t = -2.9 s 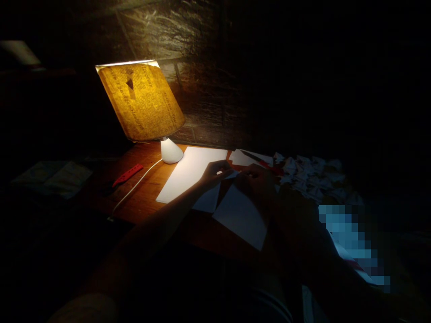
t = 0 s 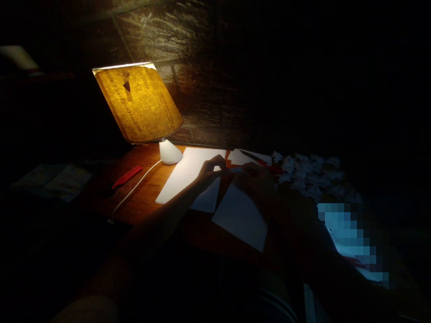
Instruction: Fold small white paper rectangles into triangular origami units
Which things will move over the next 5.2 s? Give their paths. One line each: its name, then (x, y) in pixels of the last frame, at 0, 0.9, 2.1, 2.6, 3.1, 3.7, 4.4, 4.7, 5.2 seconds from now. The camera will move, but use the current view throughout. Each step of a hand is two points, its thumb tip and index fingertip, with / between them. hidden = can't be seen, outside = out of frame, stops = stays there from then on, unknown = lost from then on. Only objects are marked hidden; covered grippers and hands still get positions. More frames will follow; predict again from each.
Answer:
small white folded paper: (234, 170) (231, 174) (232, 174) (236, 157) (232, 167) (232, 168) (234, 171) stops
left hand: (233, 172)/(223, 173) (232, 174)/(226, 175) (235, 173)/(228, 174) (233, 169)/(228, 167) (234, 175)/(231, 168) (233, 176)/(228, 168) (231, 180)/(230, 165) (232, 181)/(229, 165) (230, 180)/(232, 175)
right hand: (237, 172)/(240, 172) (236, 175)/(238, 177) (238, 171)/(239, 171) (240, 165)/(246, 160) (238, 173)/(242, 168) (238, 174)/(240, 172) (239, 177)/(243, 180) (238, 179)/(242, 174) (239, 178)/(245, 178)

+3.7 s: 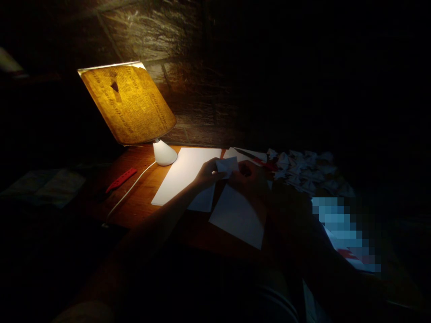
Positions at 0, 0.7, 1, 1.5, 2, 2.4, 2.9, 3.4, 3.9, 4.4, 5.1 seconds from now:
small white folded paper: (227, 167) (229, 170) (228, 170) (230, 170) (229, 171) (230, 171) (231, 173) stops
left hand: (229, 175)/(224, 167) (227, 178)/(225, 163) (227, 179)/(225, 163) (226, 179)/(228, 174) (227, 179)/(230, 169) (228, 179)/(230, 169) (226, 181)/(232, 170) (228, 182)/(233, 171) (226, 182)/(225, 177) (227, 182)/(225, 179) (228, 182)/(227, 180)
right hand: (233, 172)/(235, 170) (234, 176)/(239, 178) (234, 178)/(237, 173) (235, 176)/(241, 176) (236, 176)/(236, 176) (235, 179)/(233, 177) stops

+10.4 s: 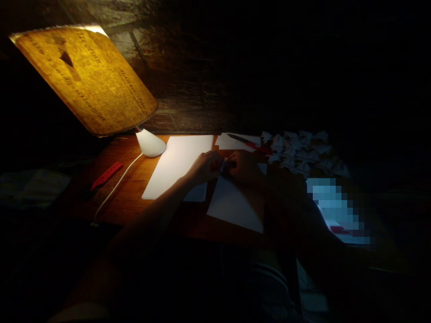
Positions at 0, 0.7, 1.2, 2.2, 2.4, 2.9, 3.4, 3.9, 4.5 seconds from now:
left hand: (219, 170)/(219, 167) (218, 170)/(222, 166) (221, 172)/(220, 167) (220, 170)/(222, 169) (219, 171)/(222, 171) (219, 172)/(222, 172) (222, 169)/(222, 165) (222, 169)/(221, 164) (222, 156)/(217, 160)

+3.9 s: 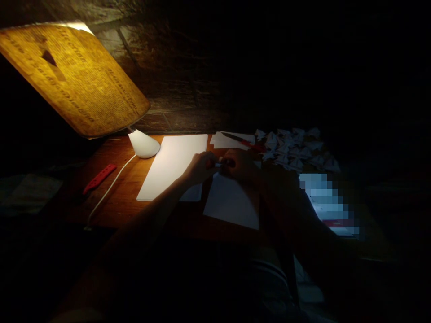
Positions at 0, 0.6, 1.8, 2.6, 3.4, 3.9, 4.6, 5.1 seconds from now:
small white folded paper: (218, 165) (218, 159) (213, 162) (210, 161) (211, 160) (211, 167) (209, 165) (209, 163)
left hand: (217, 169)/(216, 164) (216, 156)/(212, 159) (213, 157)/(207, 162) (212, 153)/(208, 160) (213, 154)/(208, 160) (215, 162)/(212, 167) (214, 157)/(207, 164) (213, 154)/(205, 162)
right hand: (219, 168)/(220, 167) (212, 162)/(218, 164) (209, 162)/(217, 167) (209, 161)/(217, 167) (210, 161)/(217, 165) (212, 166)/(218, 170) stops

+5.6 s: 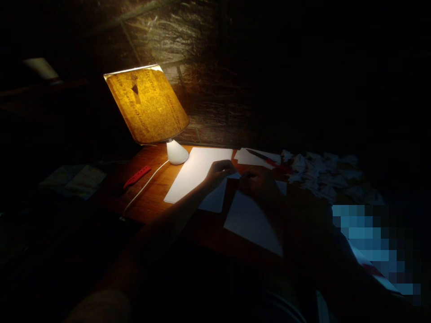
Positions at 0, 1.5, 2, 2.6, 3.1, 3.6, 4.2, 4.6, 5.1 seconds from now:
small white folded paper: (235, 175) (243, 172) (246, 171) (243, 172) (238, 177) (236, 179) (238, 175) stops
left hand: (240, 169)/(230, 174) (243, 171)/(233, 178) (243, 170)/(235, 177) (238, 164)/(233, 174) (244, 172)/(235, 176) (243, 172)/(232, 179) (241, 179)/(234, 179) (240, 180)/(238, 180) (241, 176)/(236, 180)

